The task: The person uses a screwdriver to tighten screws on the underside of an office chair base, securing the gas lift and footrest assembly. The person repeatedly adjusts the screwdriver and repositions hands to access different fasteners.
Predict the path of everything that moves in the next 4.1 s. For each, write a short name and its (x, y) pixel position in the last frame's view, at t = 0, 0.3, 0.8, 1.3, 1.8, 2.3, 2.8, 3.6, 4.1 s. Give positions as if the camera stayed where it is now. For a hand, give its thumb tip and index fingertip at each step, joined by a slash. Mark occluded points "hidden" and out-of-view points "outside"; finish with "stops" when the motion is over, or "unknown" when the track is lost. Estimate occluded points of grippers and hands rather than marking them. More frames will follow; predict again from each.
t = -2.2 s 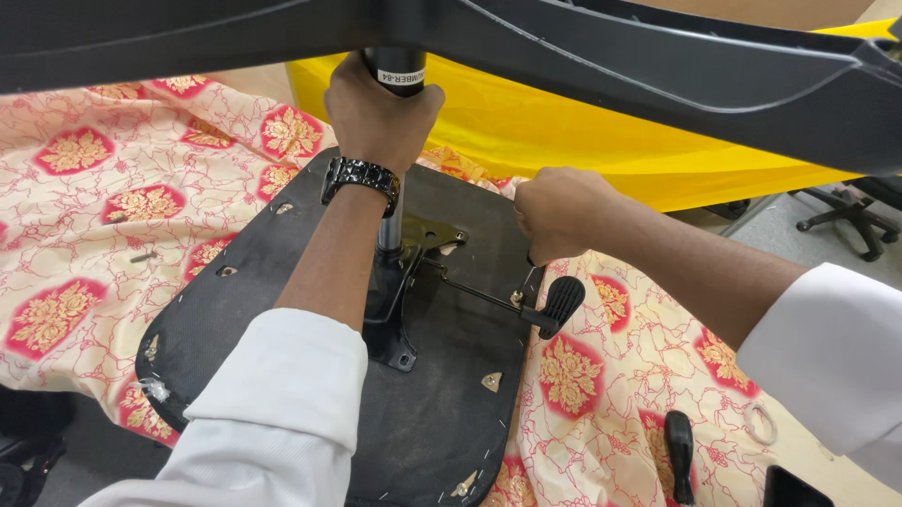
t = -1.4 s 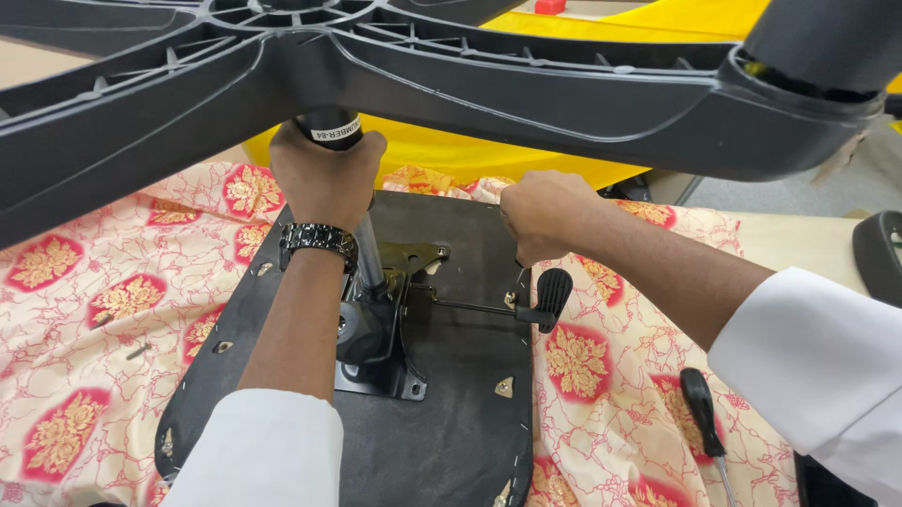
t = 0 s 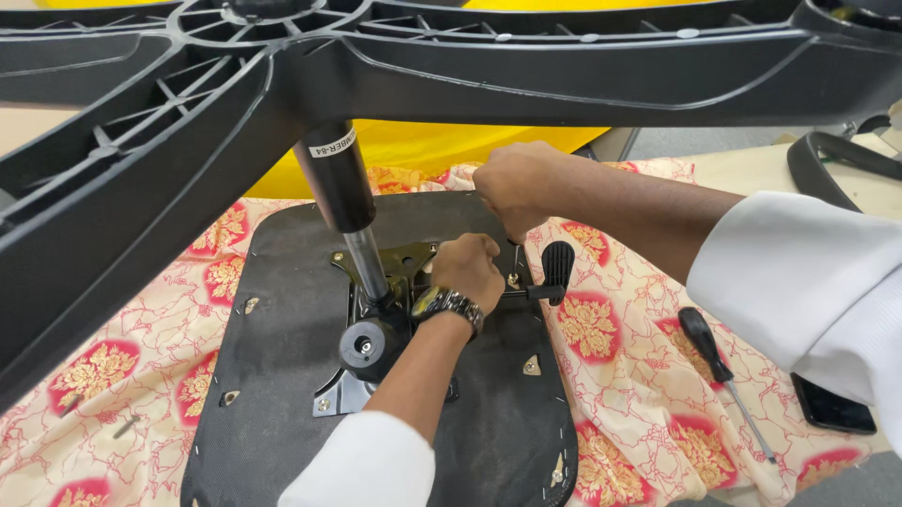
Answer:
black-handled Phillips screwdriver: (516, 237) (520, 235) (512, 231) (521, 234) (512, 226) (511, 228) (522, 230) (522, 215) (511, 228)
left hand: (492, 258)/(496, 248) (497, 280)/(509, 276) (514, 289)/(509, 275) (515, 287)/(509, 270) (510, 283)/(508, 265) (507, 280)/(509, 263) (506, 281)/(508, 264) (505, 267)/(515, 254) (502, 263)/(503, 268)
right hand: (526, 232)/(514, 217) (528, 234)/(522, 213) (521, 231)/(503, 212) (533, 233)/(532, 221) (519, 225)/(520, 206) (521, 226)/(528, 206) (539, 231)/(528, 215) (519, 212)/(528, 196) (523, 237)/(527, 210)

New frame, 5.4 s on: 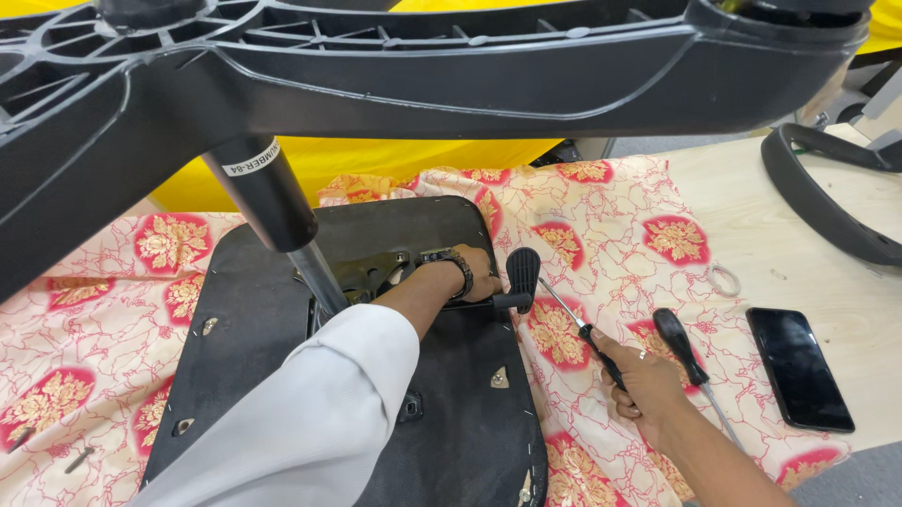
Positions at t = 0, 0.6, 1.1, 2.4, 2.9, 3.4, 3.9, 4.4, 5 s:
black-handled Phillips screwdriver: (589, 335) (532, 207) (496, 243) (477, 241) (486, 238) (479, 236) (472, 234) (494, 210) (509, 226)
left hand: (501, 287)/(485, 278) (470, 287)/(485, 281) (470, 294)/(484, 283) (477, 292)/(484, 281) (486, 281)/(487, 281) (484, 279)/(477, 270) (482, 283)/(480, 277) (483, 299)/(484, 284) (484, 297)/(479, 287)
right hand: (599, 336)/(612, 369) (545, 178)/(574, 143) (485, 210)/(506, 169) (452, 203)/(471, 166) (476, 197)/(484, 169) (431, 162)/(442, 210) (453, 157)/(462, 186) (490, 120)/(496, 148) (511, 137)/(516, 166)

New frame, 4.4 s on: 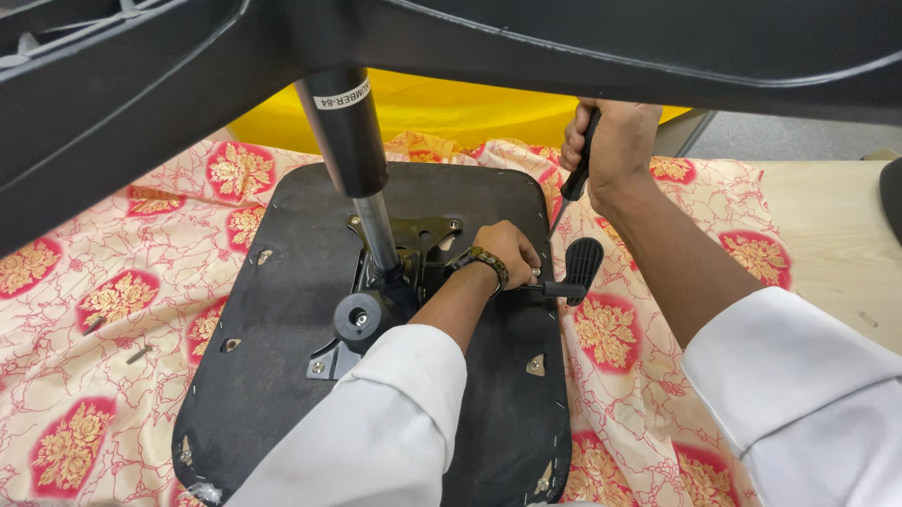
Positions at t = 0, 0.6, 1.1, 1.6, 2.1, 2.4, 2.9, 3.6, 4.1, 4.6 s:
black-handled Phillips screwdriver: (572, 187) (584, 207) (560, 212) (553, 214) (546, 215) (546, 217) (547, 217) (568, 217) stops
left hand: (532, 278)/(536, 263) (533, 277)/(530, 266) (536, 279)/(531, 264) (534, 279)/(531, 265) (545, 260)/(551, 247) (555, 243)/(544, 235) (550, 251)/(548, 245) (536, 266)/(539, 255) (532, 269)/(528, 254) (559, 273)/(532, 252)
right hand: (591, 89)/(591, 120) (610, 111)/(608, 143) (583, 122)/(576, 156) (580, 121)/(571, 158) (544, 145)/(547, 167) (548, 146)/(547, 167) (542, 137)/(546, 163) (567, 197)/(584, 183) stops

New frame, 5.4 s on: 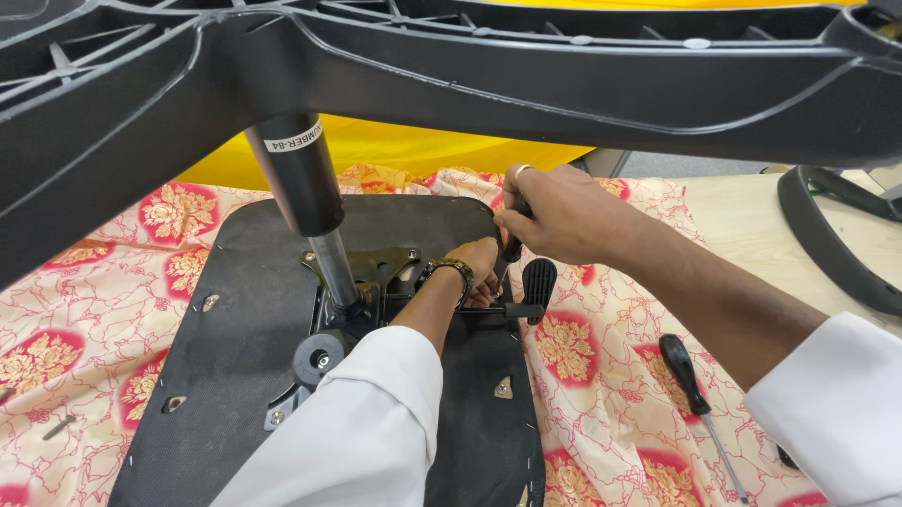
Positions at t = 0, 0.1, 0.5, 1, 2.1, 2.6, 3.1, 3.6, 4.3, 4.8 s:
black-handled Phillips screwdriver: (512, 248) (509, 249) (504, 246) (523, 250) (516, 255) (516, 262) (517, 258) (520, 252) (591, 258) (601, 327)
left hand: (489, 245)/(497, 290) (490, 242)/(497, 292) (497, 253)/(498, 291) (491, 250)/(496, 291) (487, 242)/(495, 287) (489, 248)/(492, 288) (486, 254)/(492, 289) (496, 307)/(494, 292) (504, 301)/(500, 304) (494, 304)/(496, 302)
right hand: (499, 219)/(518, 211) (502, 228)/(514, 215) (501, 229)/(496, 215) (519, 228)/(550, 217) (532, 260)/(526, 248) (523, 268)/(542, 251) (526, 263)/(540, 248) (522, 252)/(534, 229) (605, 256)/(612, 265) (613, 326)/(617, 349)

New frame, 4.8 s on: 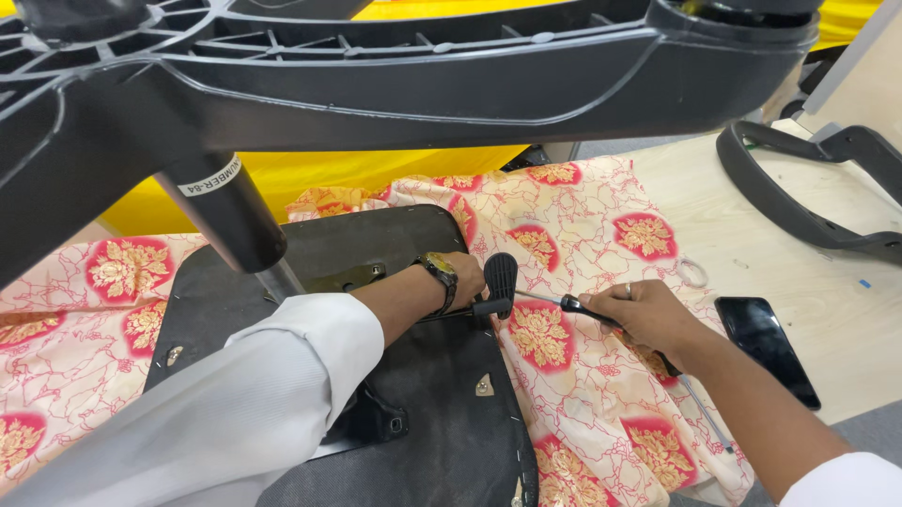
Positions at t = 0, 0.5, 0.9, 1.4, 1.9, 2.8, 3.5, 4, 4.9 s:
black-handled Phillips screwdriver: (574, 304) (561, 347) (559, 351) (557, 349) (558, 350) (560, 352) (559, 351) (560, 351) (529, 265)
left hand: (471, 299)/(473, 297) (470, 309)/(462, 292) (471, 307)/(472, 296) (470, 305)/(462, 297) (477, 302)/(463, 297) (471, 306)/(477, 292) (468, 302)/(479, 298) (478, 306)/(470, 298) (452, 272)/(456, 283)
right hand: (584, 301)/(592, 324) (575, 344)/(579, 369) (575, 346)/(575, 380) (572, 343)/(574, 378) (572, 344)/(572, 377) (576, 348)/(575, 384) (577, 346)/(570, 373) (577, 348)/(570, 373) (534, 278)/(527, 295)

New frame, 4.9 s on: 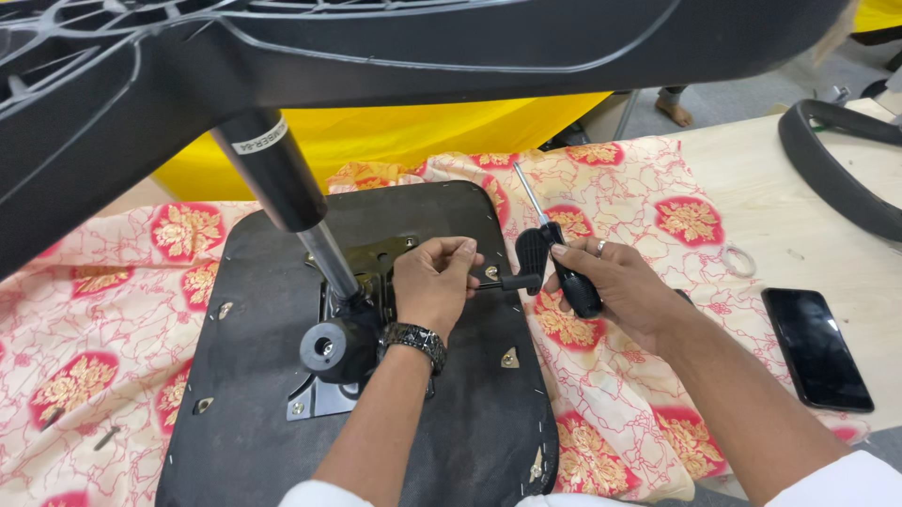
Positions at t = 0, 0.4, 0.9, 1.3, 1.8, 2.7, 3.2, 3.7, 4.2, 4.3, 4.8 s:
black-handled Phillips screwdriver: (554, 237) (455, 288) (433, 322) (439, 325) (442, 325) (460, 315) (474, 298) (496, 345) (557, 363) (642, 345) (735, 309)
left hand: (476, 241)/(479, 253) (451, 283)/(472, 305) (466, 327)/(457, 351) (474, 331)/(461, 353) (476, 334)/(463, 357) (481, 320)/(481, 348) (486, 300)/(511, 312) (466, 364)/(485, 373) (475, 384)/(484, 383) (491, 378)/(499, 376) (559, 343)/(558, 343)
right hand: (558, 249)/(550, 267) (486, 258)/(501, 255) (488, 266)/(512, 268) (492, 264)/(509, 266) (492, 270)/(515, 268) (460, 222)/(469, 212) (483, 358)/(492, 328) (472, 409)/(482, 384) (523, 388)/(538, 399) (591, 363)/(609, 377) (703, 331)/(737, 334)

